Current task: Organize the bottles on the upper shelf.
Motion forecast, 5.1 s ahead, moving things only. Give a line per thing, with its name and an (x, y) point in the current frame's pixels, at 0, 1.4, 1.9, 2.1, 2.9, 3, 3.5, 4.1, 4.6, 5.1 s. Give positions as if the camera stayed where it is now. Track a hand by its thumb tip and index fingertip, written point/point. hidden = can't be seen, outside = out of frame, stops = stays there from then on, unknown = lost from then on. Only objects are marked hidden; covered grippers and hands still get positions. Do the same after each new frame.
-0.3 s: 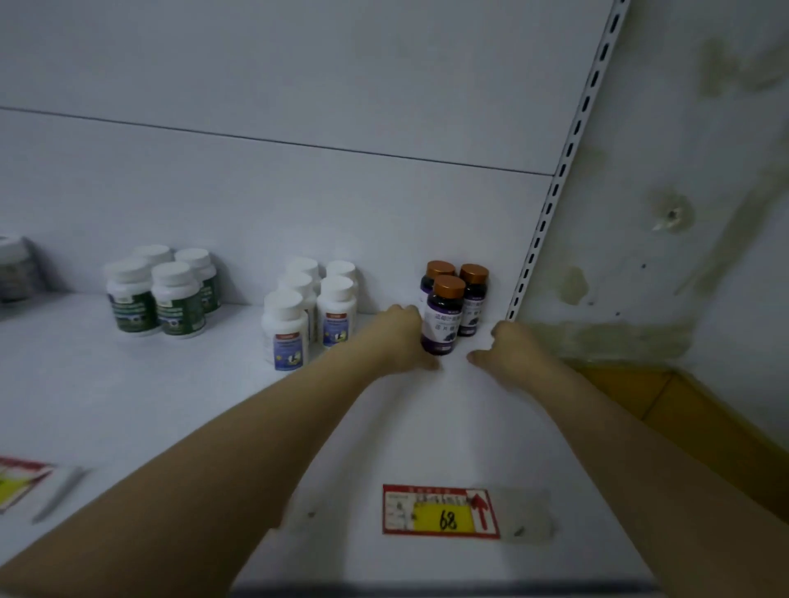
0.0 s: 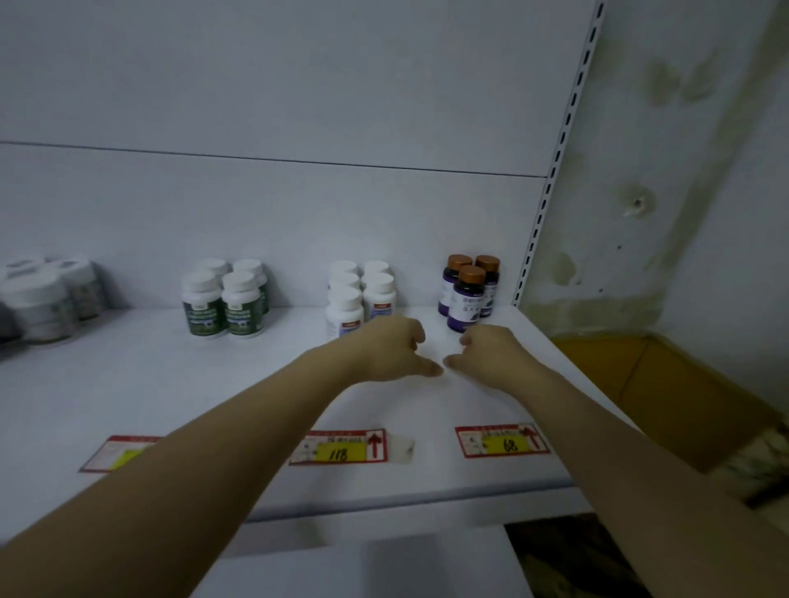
left hand: (442, 366)/(423, 338) (366, 355)/(350, 323) (344, 360)/(307, 333) (285, 364)/(262, 340) (195, 343)/(178, 316) (205, 334)/(186, 313) (211, 334)/(202, 312) outside outside outside/(4, 306)
right hand: (443, 354)/(461, 344) (382, 332)/(385, 316) (385, 347)/(410, 330) (372, 369)/(403, 351) (234, 332)/(269, 313) (234, 328)/(268, 309) (233, 331)/(259, 313) (73, 364)/(130, 362) (21, 359)/(80, 334) (30, 340)/(84, 309)

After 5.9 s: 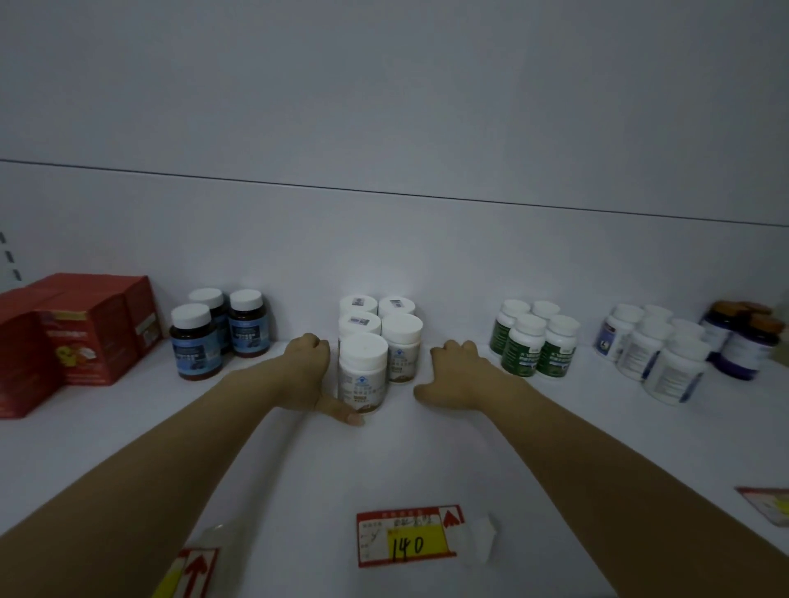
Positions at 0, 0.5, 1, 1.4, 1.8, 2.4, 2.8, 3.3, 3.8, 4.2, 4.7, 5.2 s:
left hand: (360, 418)/(329, 354) (252, 456)/(232, 414) (110, 510)/(86, 454) (145, 414)/(129, 367) (192, 384)/(168, 326) (198, 374)/(206, 330) (203, 376)/(209, 333) (189, 383)/(184, 341) outside outside outside/(24, 341) outside/(35, 346)
right hand: (413, 387)/(431, 357) (374, 449)/(391, 426) (264, 472)/(286, 431) (241, 394)/(265, 383) (249, 359)/(268, 349) (250, 338)/(267, 333) (253, 342)/(266, 345) (241, 366)/(271, 361) (56, 404)/(110, 386) (28, 398)/(76, 386) (48, 363)/(84, 362) (77, 359)/(102, 364)

